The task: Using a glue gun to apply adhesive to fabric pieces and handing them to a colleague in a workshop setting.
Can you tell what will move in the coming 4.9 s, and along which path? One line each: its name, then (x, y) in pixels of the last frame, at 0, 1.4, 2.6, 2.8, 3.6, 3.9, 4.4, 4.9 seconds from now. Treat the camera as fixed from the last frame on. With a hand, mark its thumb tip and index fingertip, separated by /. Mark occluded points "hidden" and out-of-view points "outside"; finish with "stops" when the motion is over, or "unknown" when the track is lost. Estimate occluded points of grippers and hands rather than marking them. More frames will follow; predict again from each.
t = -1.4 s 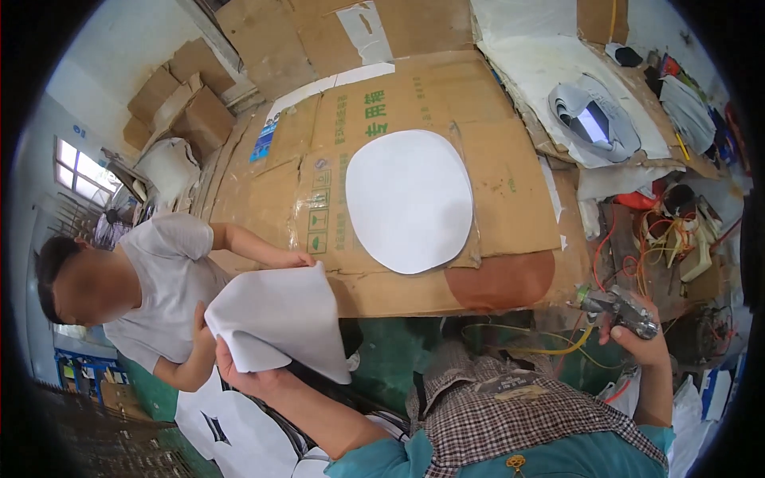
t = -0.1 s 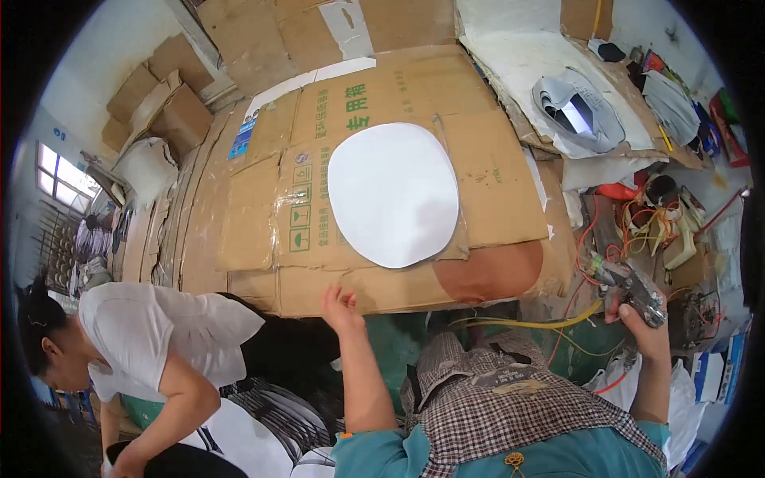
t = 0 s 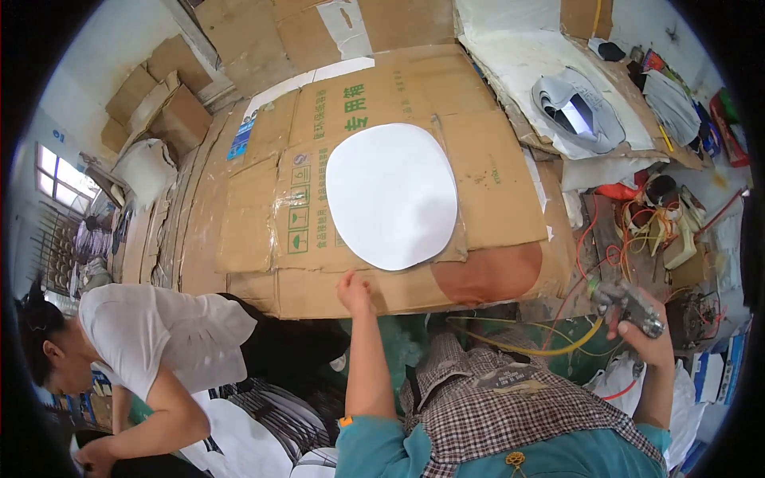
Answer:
metal glue spray gun: (629, 306) (617, 264) (510, 255) (484, 256) (535, 251) (577, 256) (623, 287) (621, 310)
white oval fabric piece: (392, 196) (393, 195) (343, 330) (328, 369) (282, 379) (256, 394) (218, 413) (188, 427)
left hand: (358, 274)/(351, 270) (362, 258)/(364, 256) (283, 308)/(267, 292) (279, 352)/(258, 337) (270, 410)/(248, 392) (274, 411)/(277, 390) (319, 336)/(324, 329) (329, 329)/(331, 328)
right hand: (620, 325)/(619, 284) (611, 284)/(603, 250) (520, 263)/(509, 258) (496, 266)/(486, 265) (540, 270)/(532, 257) (573, 273)/(564, 258) (612, 305)/(609, 273) (613, 327)/(612, 298)

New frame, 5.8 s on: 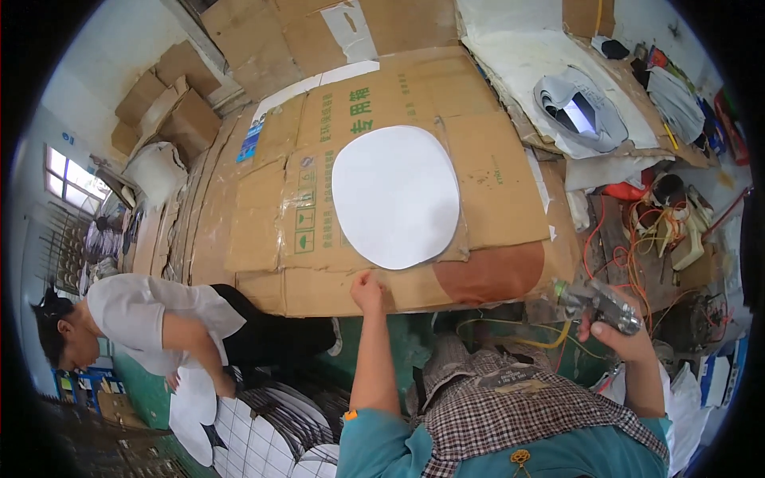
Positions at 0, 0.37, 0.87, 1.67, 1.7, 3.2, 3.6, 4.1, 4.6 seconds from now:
metal glue spray gun: (605, 306) (616, 278) (614, 227) (618, 235) (619, 239) (608, 333) (610, 333) (628, 298) (615, 256)
left hand: (371, 275)/(371, 272) (380, 265)/(370, 264) (371, 266)/(368, 265) (367, 257)/(366, 253) (370, 257)/(368, 252) (242, 364)/(248, 342) (319, 317)/(324, 315) (373, 267)/(370, 263) (374, 265)/(369, 264)
right hand: (596, 328)/(589, 289) (610, 296)/(601, 266) (605, 245)/(598, 218) (609, 259)/(604, 233) (611, 258)/(606, 234) (598, 356)/(596, 311) (603, 359)/(601, 317) (621, 317)/(618, 280) (613, 273)/(603, 241)

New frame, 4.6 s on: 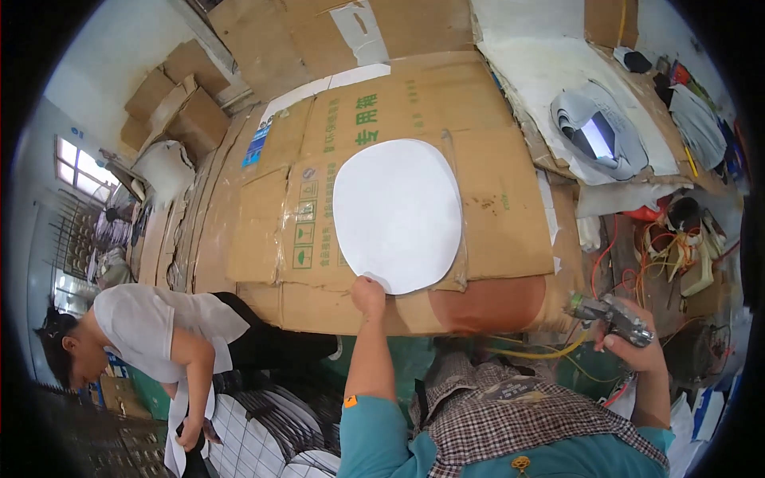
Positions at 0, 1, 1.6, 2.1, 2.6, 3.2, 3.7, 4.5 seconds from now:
metal glue spray gun: (614, 318) (620, 302) (601, 328) (604, 351) (621, 372) (608, 351) (606, 355) (609, 301)
white oval fabric piece: (397, 216) (395, 216) (345, 217) (274, 372) (256, 381) (205, 359) hidden hidden
white oval fabric piece: hidden hidden (390, 236) (390, 236) (390, 236) (390, 236) (390, 236) (404, 211)
left hand: (372, 283)/(368, 281) (366, 270)/(364, 269) (271, 242)/(271, 220) (213, 378)/(215, 358) (203, 391)/(203, 379) (215, 407)/(212, 385) (358, 288)/(356, 284) (363, 279)/(364, 280)
right hand: (608, 337)/(604, 298) (612, 325)/(608, 287) (592, 352)/(592, 309) (590, 378)/(590, 335) (602, 403)/(609, 355) (589, 374)/(598, 334) (589, 379)/(592, 341) (597, 324)/(597, 284)

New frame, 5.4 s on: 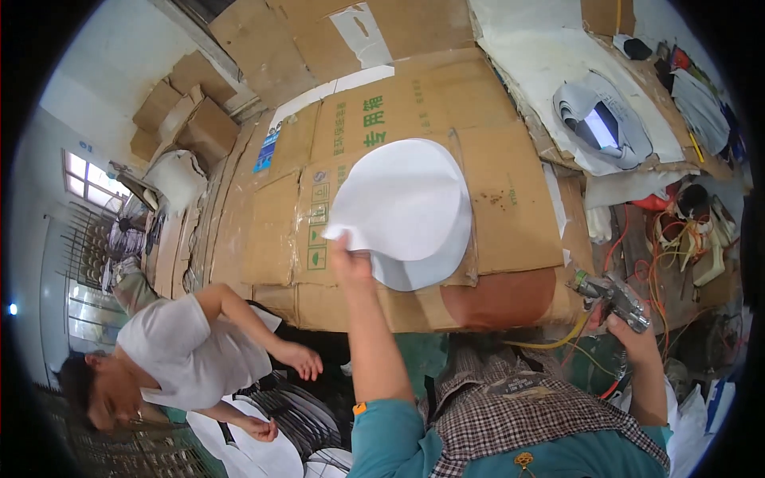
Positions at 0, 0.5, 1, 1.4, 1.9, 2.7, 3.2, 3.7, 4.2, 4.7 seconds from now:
metal glue spray gun: (614, 300) (627, 331) (628, 337) (628, 361) (626, 349) (626, 278) (613, 274) (610, 316) (597, 347) (618, 355)
white oval fabric piece: (397, 202) (285, 359) (248, 366) hidden hidden hidden hidden hidden hidden hidden
white oval fabric piece: hidden (405, 223) (405, 223) (405, 223) (404, 220) (405, 212) (402, 209) (317, 293) (268, 348) hidden
left hand: (345, 234)/(338, 222) (230, 324)/(239, 287) (219, 409)/(216, 379) (303, 336)/(305, 335) (388, 279)/(380, 276) (384, 272)/(383, 271) (399, 270)/(389, 263) (260, 302)/(271, 270) (223, 374)/(220, 344) (301, 335)/(307, 331)
right hand: (609, 321)/(603, 282) (616, 357)/(618, 315) (613, 359)/(619, 322) (616, 381)/(621, 338) (614, 369)/(618, 326) (617, 301)/(619, 271) (606, 296)/(606, 261) (603, 339)/(602, 297) (586, 370)/(587, 330) (605, 377)/(614, 332)

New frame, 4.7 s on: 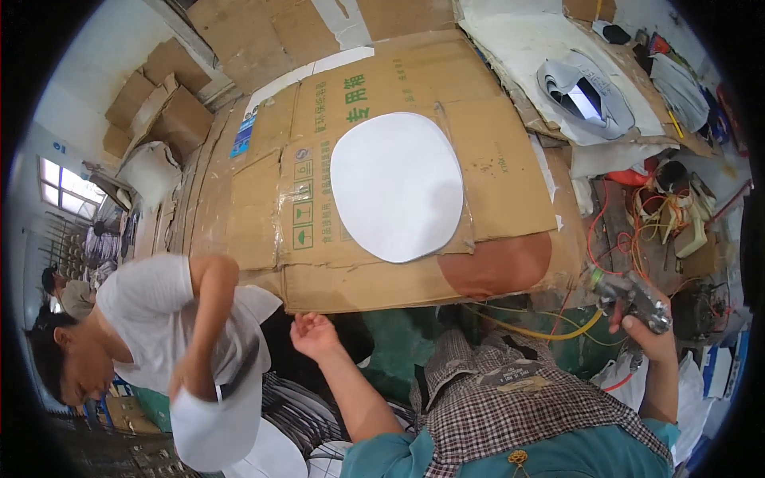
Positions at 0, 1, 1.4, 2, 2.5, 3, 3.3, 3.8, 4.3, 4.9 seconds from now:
metal glue spray gun: (633, 299) (627, 284) (631, 255) (623, 246) (625, 272) (625, 285) (638, 289) (628, 306) (634, 301) (623, 256)
white oval fabric piece: (397, 186) (398, 180) (397, 181) (399, 171) hidden hidden hidden hidden hidden hidden
left hand: (291, 322)/(297, 317) (373, 252)/(372, 254) (369, 247)/(365, 248) (382, 233)/(366, 221) unknown
right hand: (626, 320)/(625, 279) (619, 310)/(613, 271) (625, 279)/(618, 254) (617, 267)/(612, 244) (619, 295)/(611, 257) (616, 316)/(607, 276) (632, 315)/(627, 281) (624, 330)/(615, 291) (627, 327)/(622, 287) (614, 280)/(608, 245)

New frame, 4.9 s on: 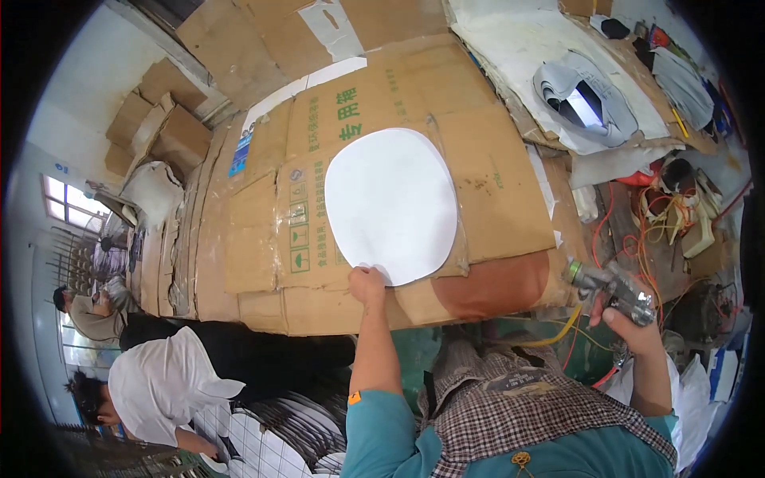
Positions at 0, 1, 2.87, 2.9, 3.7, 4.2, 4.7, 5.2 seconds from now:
metal glue spray gun: (618, 290) (642, 297) (637, 352) (633, 358) (639, 363) (627, 350) (638, 331) (632, 313)
left hand: (370, 271)/(369, 274) (382, 265)/(370, 264) (279, 374)/(286, 358) (281, 373)/(288, 357) (298, 350)/(306, 342) (307, 348)/(313, 340) (337, 321)/(339, 320) (378, 273)/(368, 270)
right hand: (605, 318)/(603, 276) (633, 317)/(632, 282) (622, 373)/(628, 331) (621, 380)/(626, 336) (622, 387)/(631, 340) (613, 372)/(619, 326) (625, 349)/(632, 308) (623, 336)/(624, 292)

